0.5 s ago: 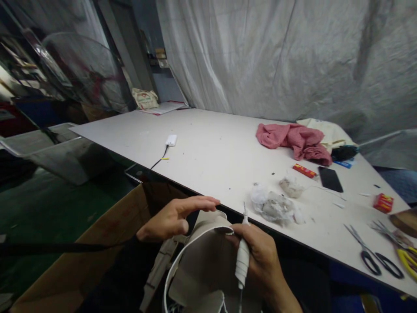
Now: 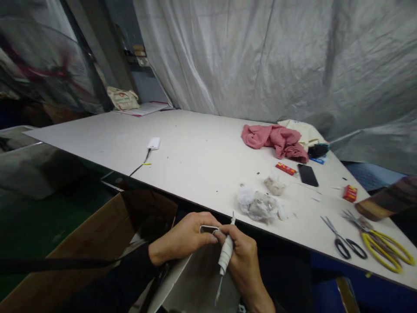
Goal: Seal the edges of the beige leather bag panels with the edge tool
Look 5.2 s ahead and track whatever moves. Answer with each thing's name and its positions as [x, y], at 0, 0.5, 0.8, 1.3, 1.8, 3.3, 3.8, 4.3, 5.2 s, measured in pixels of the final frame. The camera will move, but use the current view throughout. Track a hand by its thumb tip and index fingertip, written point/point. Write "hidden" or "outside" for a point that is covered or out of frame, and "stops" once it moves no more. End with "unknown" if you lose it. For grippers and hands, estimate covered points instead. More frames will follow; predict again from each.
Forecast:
beige leather bag: [195, 283] [196, 242] [233, 257] [240, 257] [234, 265] [232, 257] [228, 257] [230, 260] [229, 265]
white-wrapped edge tool: [227, 252] [289, 244] [300, 233] [292, 222] [298, 224] [303, 227] [284, 217] [275, 229] [260, 225]
left hand: [217, 240]/[225, 237] [208, 203]/[204, 208] [237, 233]/[237, 239] [239, 239]/[243, 242] [240, 240]/[242, 242] [238, 232]/[235, 235] [236, 229]/[232, 232] [238, 233]/[237, 235] [237, 235]/[236, 238]
right hand: [216, 233]/[213, 236] [271, 222]/[263, 216] [279, 215]/[277, 216] [274, 209]/[273, 211] [275, 210]/[273, 212] [285, 212]/[279, 215] [268, 206]/[267, 210] [259, 222]/[254, 230] [246, 221]/[244, 232]

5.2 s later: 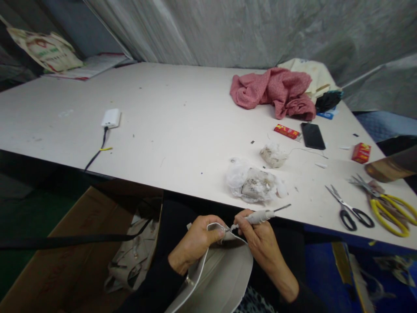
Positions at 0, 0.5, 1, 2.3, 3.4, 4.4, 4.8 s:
beige leather bag: [218, 274] [215, 279] [203, 295] [170, 248] outside [187, 262] [180, 233]
white-wrapped edge tool: [256, 218] [273, 227] [281, 252] [204, 240] [228, 278] [230, 238] [300, 224]
left hand: [227, 233]/[226, 233] [225, 234]/[222, 235] [214, 230]/[212, 229] [131, 254]/[133, 253] outside [218, 229]/[219, 221] [209, 196]/[204, 197]
right hand: [237, 216]/[235, 227] [249, 215]/[241, 216] [256, 231]/[246, 217] [210, 235]/[200, 232] [196, 279]/[211, 262] [221, 223]/[221, 218] [276, 203]/[271, 198]

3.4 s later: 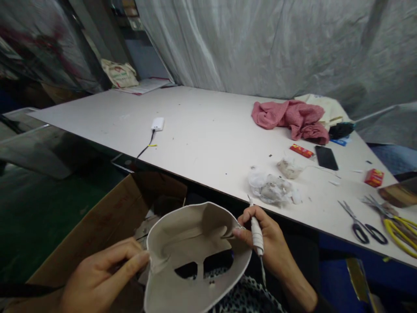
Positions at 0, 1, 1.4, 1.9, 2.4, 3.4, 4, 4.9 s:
beige leather bag: [195, 256] [221, 227] [214, 209] [246, 227] [241, 233] [243, 228] [234, 219] [235, 224]
white-wrapped edge tool: [257, 235] [255, 217] [313, 215] [306, 208] [321, 209] [309, 209] [311, 206] [283, 206]
left hand: [147, 250]/[141, 267] [244, 210]/[244, 207] [237, 186]/[231, 188] [253, 213]/[251, 215] [255, 216]/[253, 216] [253, 210]/[249, 211] [243, 195]/[237, 198] [246, 199]/[240, 203]
right hand: [233, 231]/[243, 226] [248, 205]/[247, 202] [293, 198]/[288, 196] [288, 195]/[286, 195] [296, 196]/[289, 200] [289, 199]/[282, 206] [292, 193]/[288, 194] [262, 199]/[257, 203]

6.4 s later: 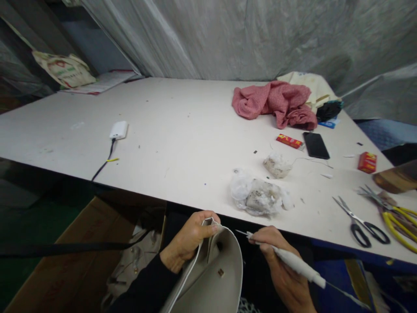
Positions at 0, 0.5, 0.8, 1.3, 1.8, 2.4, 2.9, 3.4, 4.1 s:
beige leather bag: [210, 274] [219, 243] [221, 242] [219, 244] [214, 258] [213, 267] [208, 271] [189, 307] outside
white-wrapped edge tool: [293, 262] [327, 243] [309, 234] [285, 215] [310, 237] [292, 245] [291, 252] [327, 287] [261, 291]
left hand: [224, 228]/[217, 228] [222, 214]/[216, 217] [223, 213]/[216, 216] [222, 213]/[216, 217] [221, 216]/[215, 217] [221, 225]/[217, 225] [216, 221]/[213, 223] [209, 225]/[206, 221] [220, 257]/[219, 258]
right hand: [261, 243]/[253, 243] [296, 218]/[291, 217] [284, 213]/[280, 213] [272, 201]/[270, 208] [282, 215]/[279, 214] [261, 226]/[254, 225] [261, 230]/[253, 220] [290, 243]/[280, 228] [235, 273]/[244, 255]

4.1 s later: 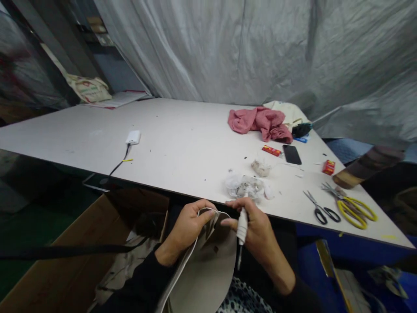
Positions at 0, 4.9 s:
beige leather bag: [205, 265] [148, 245]
white-wrapped edge tool: [242, 226] [210, 230]
right hand: [227, 217]/[233, 208] [198, 226]/[197, 217]

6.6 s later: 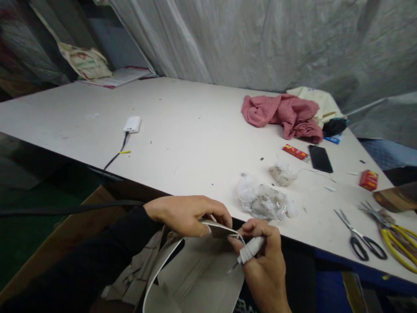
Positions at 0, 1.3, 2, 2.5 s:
beige leather bag: [192, 274] [165, 233] [241, 257] [240, 257]
white-wrapped edge tool: [251, 250] [340, 253] [316, 239] [306, 226]
left hand: [204, 233]/[234, 233] [176, 195]/[168, 205] [246, 232]/[248, 238] [248, 227]/[247, 232]
right hand: [235, 237]/[249, 237] [314, 229]/[297, 219] [291, 220]/[287, 217] [284, 211]/[280, 212]

